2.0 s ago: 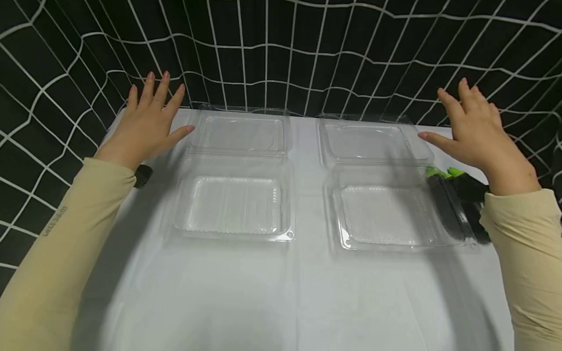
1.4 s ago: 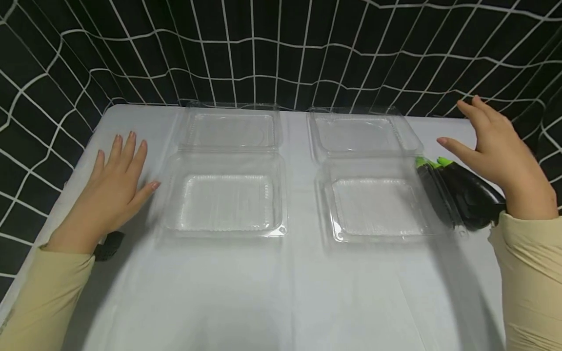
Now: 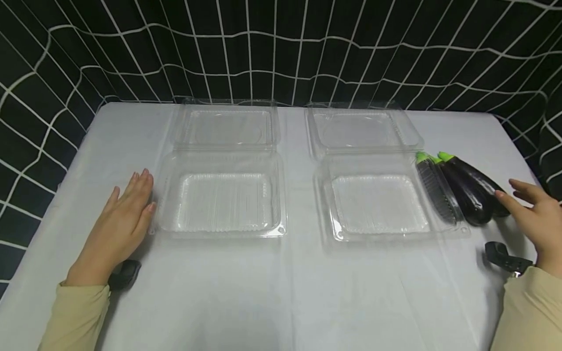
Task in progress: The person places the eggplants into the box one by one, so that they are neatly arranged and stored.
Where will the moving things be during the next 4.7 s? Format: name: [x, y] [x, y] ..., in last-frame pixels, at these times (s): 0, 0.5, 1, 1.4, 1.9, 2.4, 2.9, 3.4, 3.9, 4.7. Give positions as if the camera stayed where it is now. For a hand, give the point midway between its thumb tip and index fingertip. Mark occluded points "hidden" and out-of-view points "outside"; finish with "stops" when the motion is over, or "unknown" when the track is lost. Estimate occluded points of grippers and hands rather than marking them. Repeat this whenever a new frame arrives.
dark purple eggplant with green stem: [480, 183] [480, 183] [470, 176] [469, 177] [470, 178] [475, 173] [485, 170] [491, 164] [491, 152] [476, 144]
right hand: [496, 185] [488, 185] [487, 189] [486, 189] [485, 189] [487, 187] [497, 183] [504, 178] [509, 170] [502, 160]

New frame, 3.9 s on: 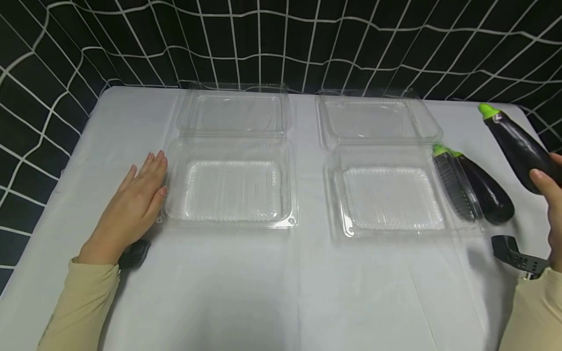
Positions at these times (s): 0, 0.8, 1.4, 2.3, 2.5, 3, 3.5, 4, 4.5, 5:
dark purple eggplant with green stem: [522, 148] [511, 139] [505, 137] [486, 140] [478, 140] [465, 143] [456, 146] [427, 149] [391, 150] [342, 158]
right hand: [533, 167] [529, 156] [525, 153] [504, 152] [498, 153] [485, 153] [475, 156] [449, 159] [415, 160] [373, 162]

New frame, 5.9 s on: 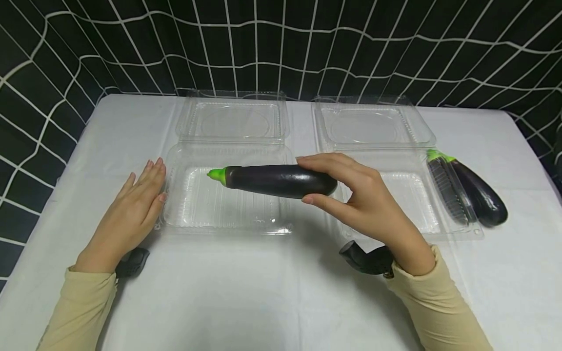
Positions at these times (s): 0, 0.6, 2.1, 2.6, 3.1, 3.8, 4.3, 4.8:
dark purple eggplant with green stem: [278, 180] [257, 194] [238, 210] stops
right hand: [311, 182] [290, 193] [267, 205] [266, 209] [266, 209] [268, 209] [268, 207] [270, 204]

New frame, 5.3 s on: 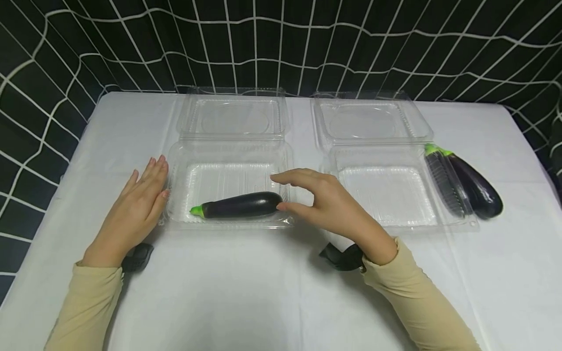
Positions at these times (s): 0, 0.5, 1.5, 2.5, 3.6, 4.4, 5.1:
right hand: [289, 193] [314, 179] [336, 166] [347, 159] [367, 150] [414, 154] [449, 157]

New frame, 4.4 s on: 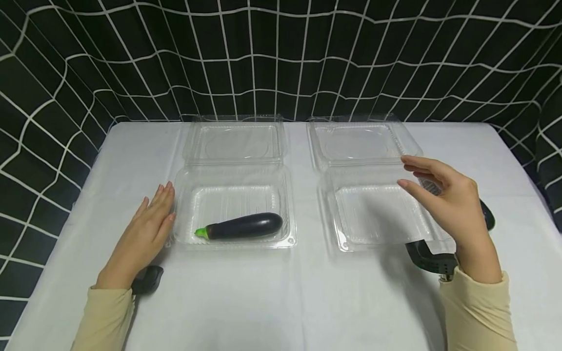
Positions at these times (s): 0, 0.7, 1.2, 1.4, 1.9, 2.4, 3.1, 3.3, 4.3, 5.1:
dark purple eggplant with green stem: [486, 212] [486, 212] [486, 212] [486, 212] [486, 212] [486, 212] [486, 212] [486, 212] [486, 212] [463, 201]
right hand: [402, 171] [436, 173] [458, 172] [465, 172] [483, 173] [495, 178] [478, 190] [472, 191] [470, 194] [467, 198]

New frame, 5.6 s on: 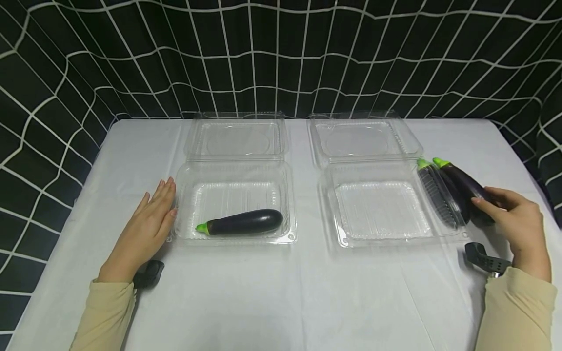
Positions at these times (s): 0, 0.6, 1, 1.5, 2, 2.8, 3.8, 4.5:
dark purple eggplant with green stem: [468, 188] [479, 177] [483, 170] [483, 164] [480, 163] [473, 163] [449, 158] [411, 142]
right hand: [473, 192] [484, 182] [494, 174] [494, 170] [490, 169] [485, 168] [457, 165] [424, 152]

